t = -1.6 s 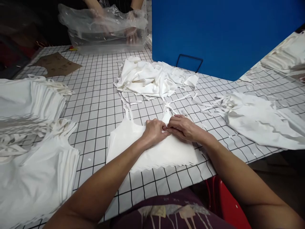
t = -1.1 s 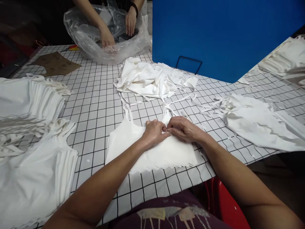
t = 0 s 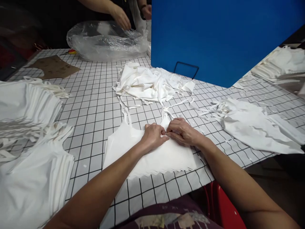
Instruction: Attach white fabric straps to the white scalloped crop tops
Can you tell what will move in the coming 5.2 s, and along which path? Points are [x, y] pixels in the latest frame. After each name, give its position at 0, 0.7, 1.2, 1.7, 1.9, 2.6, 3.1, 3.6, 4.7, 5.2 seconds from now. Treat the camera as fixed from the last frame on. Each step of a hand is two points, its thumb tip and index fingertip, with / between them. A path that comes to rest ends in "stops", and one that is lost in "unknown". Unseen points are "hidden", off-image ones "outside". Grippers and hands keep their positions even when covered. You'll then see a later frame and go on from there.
right hand: [169, 133]/[169, 135] [168, 134]/[170, 136] [172, 138]/[168, 138] [173, 140]/[167, 139] [173, 141]/[168, 140] [174, 140]/[169, 141] [174, 140]/[169, 140] [174, 140]/[171, 141] [176, 132]/[175, 136] [173, 118]/[169, 120]

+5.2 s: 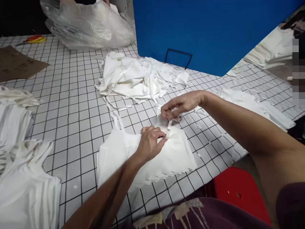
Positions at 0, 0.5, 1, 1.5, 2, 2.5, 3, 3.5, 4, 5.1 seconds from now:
left hand: [167, 138]/[166, 141] [166, 139]/[166, 123] [166, 139]/[168, 130] [166, 139]/[169, 130] [166, 139]/[168, 131] [166, 139]/[168, 129] [165, 136]/[166, 129] [133, 150]/[133, 137] [134, 150]/[133, 137] [134, 151]/[134, 140]
right hand: [170, 121]/[166, 122] [156, 97]/[156, 99] [162, 108]/[158, 108] [166, 111]/[166, 109] [167, 104]/[167, 103] [159, 94]/[156, 94] [160, 121]/[156, 117] [138, 114]/[140, 114] [96, 108]/[99, 108] [127, 161]/[139, 158]

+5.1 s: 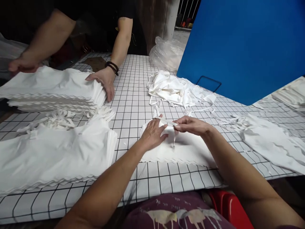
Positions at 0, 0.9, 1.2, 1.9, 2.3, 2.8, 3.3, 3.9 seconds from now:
left hand: [168, 134]/[168, 127] [167, 125]/[167, 123] [164, 124]/[164, 126] [161, 133]/[159, 130] [164, 134]/[161, 133] stops
right hand: [175, 128]/[177, 135] [166, 112]/[167, 120] [167, 112]/[168, 115] [165, 123]/[165, 125] [164, 126]/[164, 128] [165, 128]/[164, 129] [167, 128]/[165, 131] [167, 100]/[165, 101]

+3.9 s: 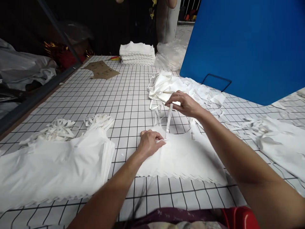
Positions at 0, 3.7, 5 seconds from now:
small stack of white scalloped crop tops: [177, 156] [177, 156] [195, 160]
left hand: [165, 143]/[163, 143] [125, 157]/[119, 148] [151, 157]/[149, 156]

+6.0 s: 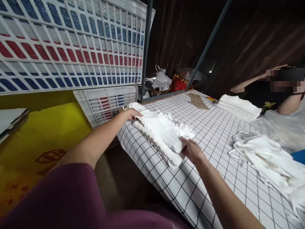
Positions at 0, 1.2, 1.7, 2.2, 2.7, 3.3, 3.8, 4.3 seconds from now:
small stack of white scalloped crop tops: [161, 130] [193, 127] [216, 161] stops
white scalloped crop top with straps: hidden hidden [263, 168] [267, 191] [274, 227] outside [264, 228] [251, 214]
right hand: [180, 137]/[180, 136] [175, 137]/[177, 126] [280, 187]/[265, 176] unknown

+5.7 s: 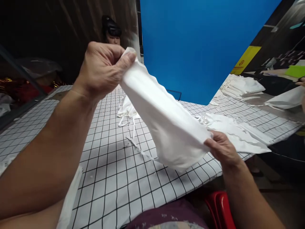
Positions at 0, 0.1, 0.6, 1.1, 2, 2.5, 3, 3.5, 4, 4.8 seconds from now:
white scalloped crop top with straps: [169, 124] [166, 126] [166, 90] [141, 67] [156, 159] [149, 158] stops
left hand: [142, 58]/[135, 72] [136, 60]/[130, 74] [81, 25]/[99, 51] unknown
right hand: [200, 139]/[194, 142] [202, 136]/[198, 138] [225, 96]/[222, 88] [189, 64]/[191, 67] [176, 140]/[176, 144] [161, 121]/[162, 123] [190, 149]/[188, 153] [173, 141]/[178, 147] [231, 170]/[226, 176] [174, 128]/[175, 130]

